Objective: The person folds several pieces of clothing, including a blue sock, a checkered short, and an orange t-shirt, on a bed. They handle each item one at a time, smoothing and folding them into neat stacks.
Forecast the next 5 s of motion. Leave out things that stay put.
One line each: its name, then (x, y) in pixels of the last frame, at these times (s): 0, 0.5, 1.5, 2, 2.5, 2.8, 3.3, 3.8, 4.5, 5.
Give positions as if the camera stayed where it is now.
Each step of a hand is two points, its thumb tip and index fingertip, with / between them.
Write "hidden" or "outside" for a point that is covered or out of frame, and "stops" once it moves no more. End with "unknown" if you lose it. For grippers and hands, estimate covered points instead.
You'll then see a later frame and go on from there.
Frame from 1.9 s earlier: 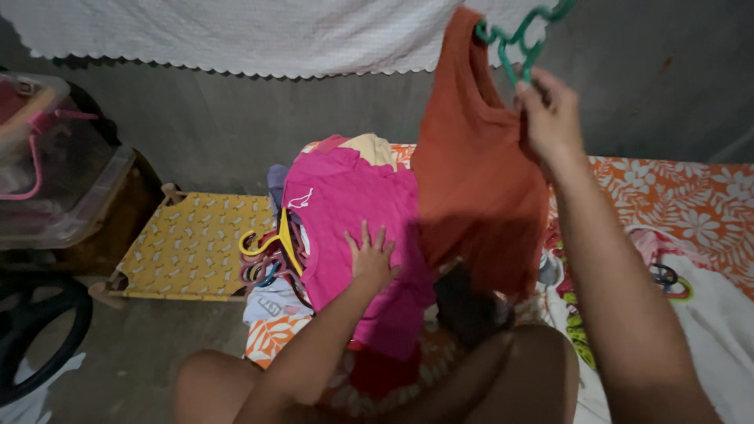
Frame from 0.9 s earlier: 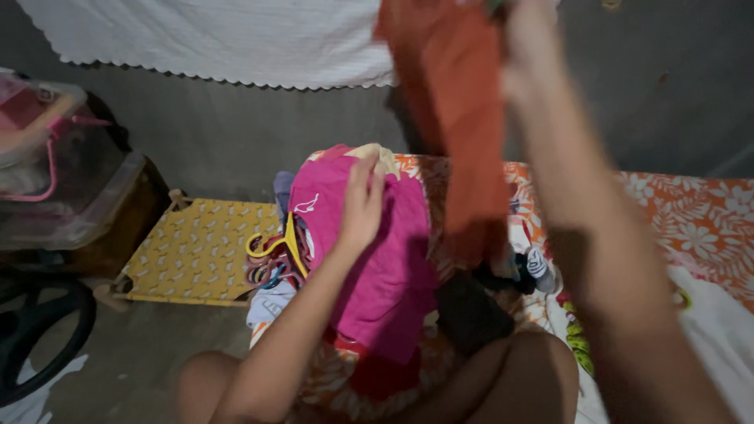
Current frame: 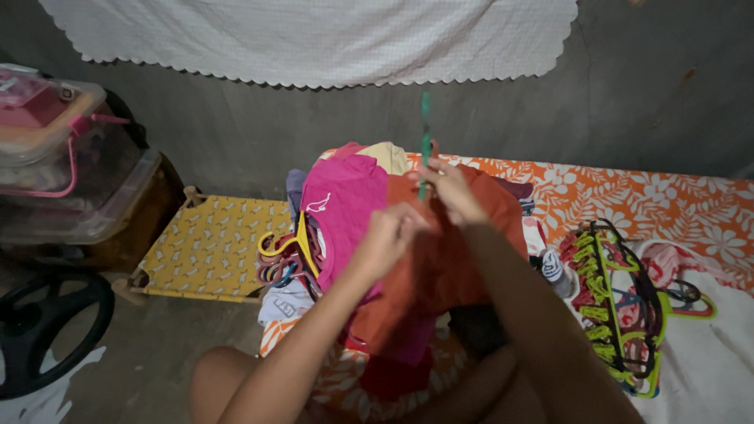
orange t-shirt: (430, 253) (442, 250) (451, 251) (445, 252) (447, 244) (453, 242) (446, 241) (440, 246) (400, 228) (397, 224)
green plastic hanger: (425, 153) (467, 185) (542, 258) (541, 221) (654, 278) (645, 283) (642, 291) stops
left hand: (415, 219)/(420, 223) (429, 269)/(425, 254) (445, 210)/(443, 207) (386, 172)/(392, 176) (392, 174)/(397, 177) (396, 174)/(402, 176) (420, 178)/(418, 183) (415, 166)/(406, 167) (354, 131)/(356, 133) (356, 153)/(353, 140)
right hand: (423, 171)/(418, 168) (464, 166)/(457, 168) (504, 237)/(487, 213) (599, 243)/(588, 219) (669, 286)/(687, 292) (666, 299)/(676, 298) (524, 226)/(532, 216) (443, 180)/(439, 179) (408, 130)/(395, 127) (423, 136)/(408, 131)

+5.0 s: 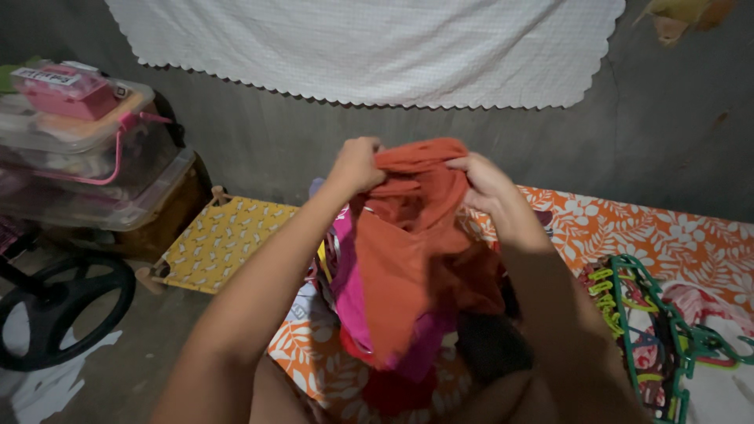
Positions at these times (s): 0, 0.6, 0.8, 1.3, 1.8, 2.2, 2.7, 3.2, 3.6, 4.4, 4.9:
orange t-shirt: (412, 241) (408, 221) (426, 216) (428, 218) (422, 206) (441, 223) (379, 210) (436, 184) (439, 187) (429, 227) (430, 204)
left hand: (380, 169)/(378, 157) (362, 116)/(397, 110) (395, 178)/(408, 161) (395, 151)/(419, 155) (419, 173)/(380, 153) (401, 187)/(411, 191) (423, 143)/(440, 133) (383, 189)/(399, 173) (386, 185)/(415, 187) (370, 154)/(374, 168) (384, 182)/(407, 139)
right hand: (446, 159)/(432, 152) (445, 168)/(427, 153) (480, 128)/(450, 119) (453, 155)/(444, 152) (459, 164)/(447, 156) (473, 149)/(456, 147) (426, 223)/(402, 219) (486, 182)/(457, 166) (482, 180)/(456, 176) (475, 231)/(453, 221) (465, 206)/(494, 198)

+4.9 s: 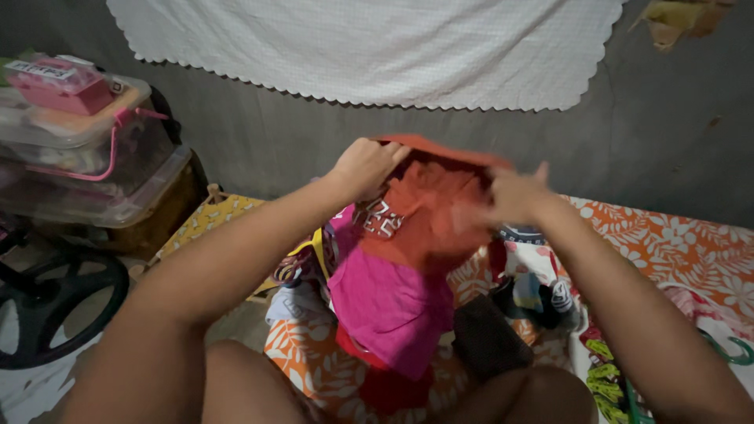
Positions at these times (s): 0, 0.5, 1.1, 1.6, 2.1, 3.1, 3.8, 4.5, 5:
orange t-shirt: (430, 206) (455, 204) (417, 192) (409, 175) (413, 182) (413, 164) (417, 189) (384, 266) (381, 270)
left hand: (385, 183)/(409, 140) (424, 170)/(403, 124) (432, 67)/(441, 74) (395, 46)/(428, 50) (403, 60)/(432, 66) (337, 50)/(366, 57) (345, 143)/(364, 117) (386, 269)/(382, 236) (395, 268)/(391, 259)
right hand: (465, 208)/(493, 201) (472, 173)/(499, 191) (357, 280)/(369, 259) (496, 108)/(487, 102) (480, 135)/(455, 143) (600, 67)/(626, 49) (560, 150)/(579, 98) (399, 290)/(411, 251) (396, 299)/(417, 264)

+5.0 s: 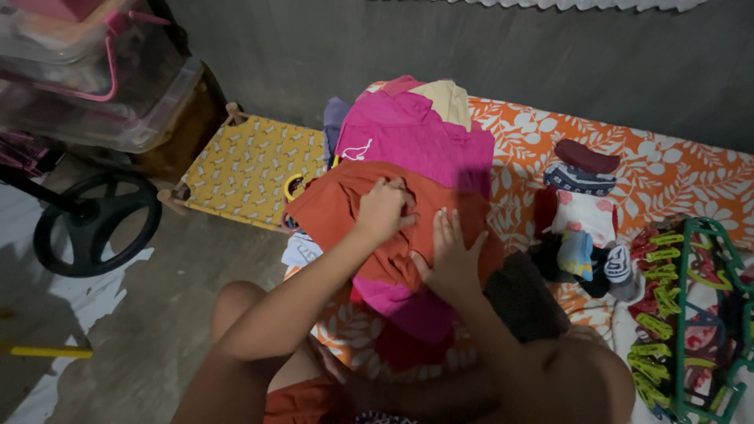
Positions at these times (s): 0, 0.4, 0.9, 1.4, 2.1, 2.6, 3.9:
orange t-shirt: (398, 221) (395, 224) (396, 221) (379, 222) (389, 218) (386, 217) (412, 211)
left hand: (414, 220)/(410, 209) (409, 210)/(409, 208) (327, 166)/(330, 161) (284, 189)/(278, 173) (328, 206)/(323, 194) (328, 208)/(323, 202) (320, 177)/(318, 168)
right hand: (414, 254)/(441, 215) (415, 257)/(443, 219) (415, 256)/(442, 217) (414, 241)/(422, 209) (353, 200)/(352, 199) (349, 200)/(348, 199) (474, 165)/(474, 165)

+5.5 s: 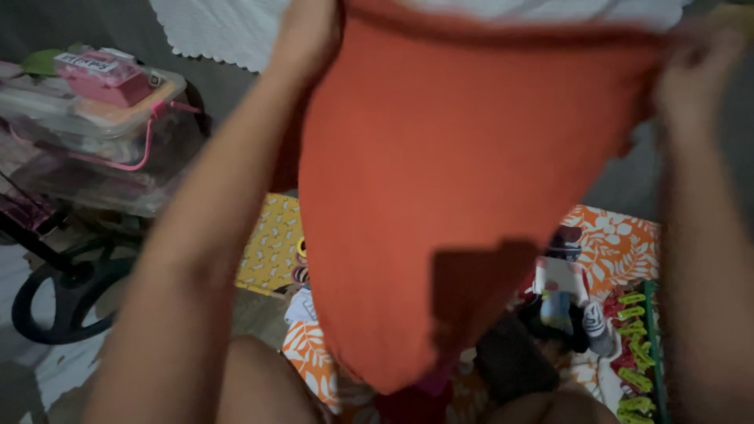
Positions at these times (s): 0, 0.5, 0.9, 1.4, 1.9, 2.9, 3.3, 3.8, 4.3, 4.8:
orange t-shirt: (442, 177) (404, 249) (401, 248) (402, 251) (404, 250) (403, 249) (400, 253) (400, 253) (406, 238) (405, 243)
left hand: (332, 7)/(331, 8) (334, 263)/(333, 262) (335, 263)/(325, 276) (308, 248)/(302, 259) (410, 297)/(406, 261) (425, 280)/(422, 278) (410, 265)/(406, 262) (330, 300)/(315, 292) (349, 243)/(342, 231) (370, 268)/(363, 262)
right hand: (668, 51)/(676, 39) (464, 266)/(463, 266) (455, 268)/(446, 270) (483, 283)/(490, 277) (435, 286)/(435, 292) (452, 287)/(458, 300) (453, 289)/(446, 283) (420, 299)/(409, 284) (412, 275)/(410, 264) (401, 271)/(395, 276)

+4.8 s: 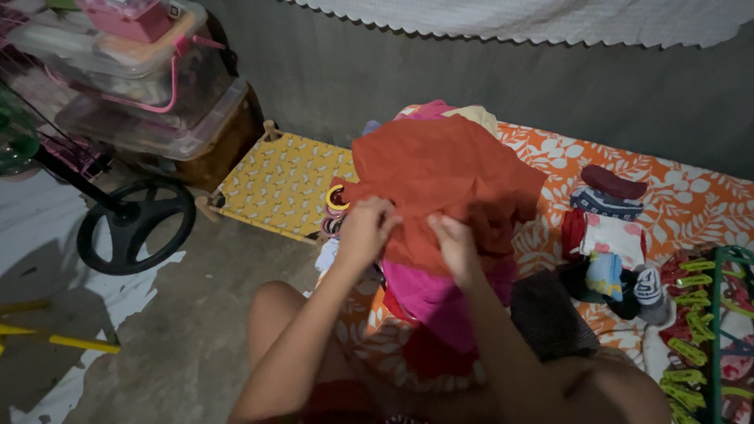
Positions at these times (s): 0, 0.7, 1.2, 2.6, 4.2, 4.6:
orange t-shirt: (438, 191) (428, 208) (434, 210) (450, 202) outside (528, 53)
left hand: (398, 219)/(391, 211) (349, 207)/(340, 205) (400, 247)/(389, 221) (294, 228)/(288, 222) outside outside
right hand: (433, 221)/(426, 226) (470, 298)/(471, 295) (431, 260)/(440, 260) (688, 239)/(681, 225) outside outside

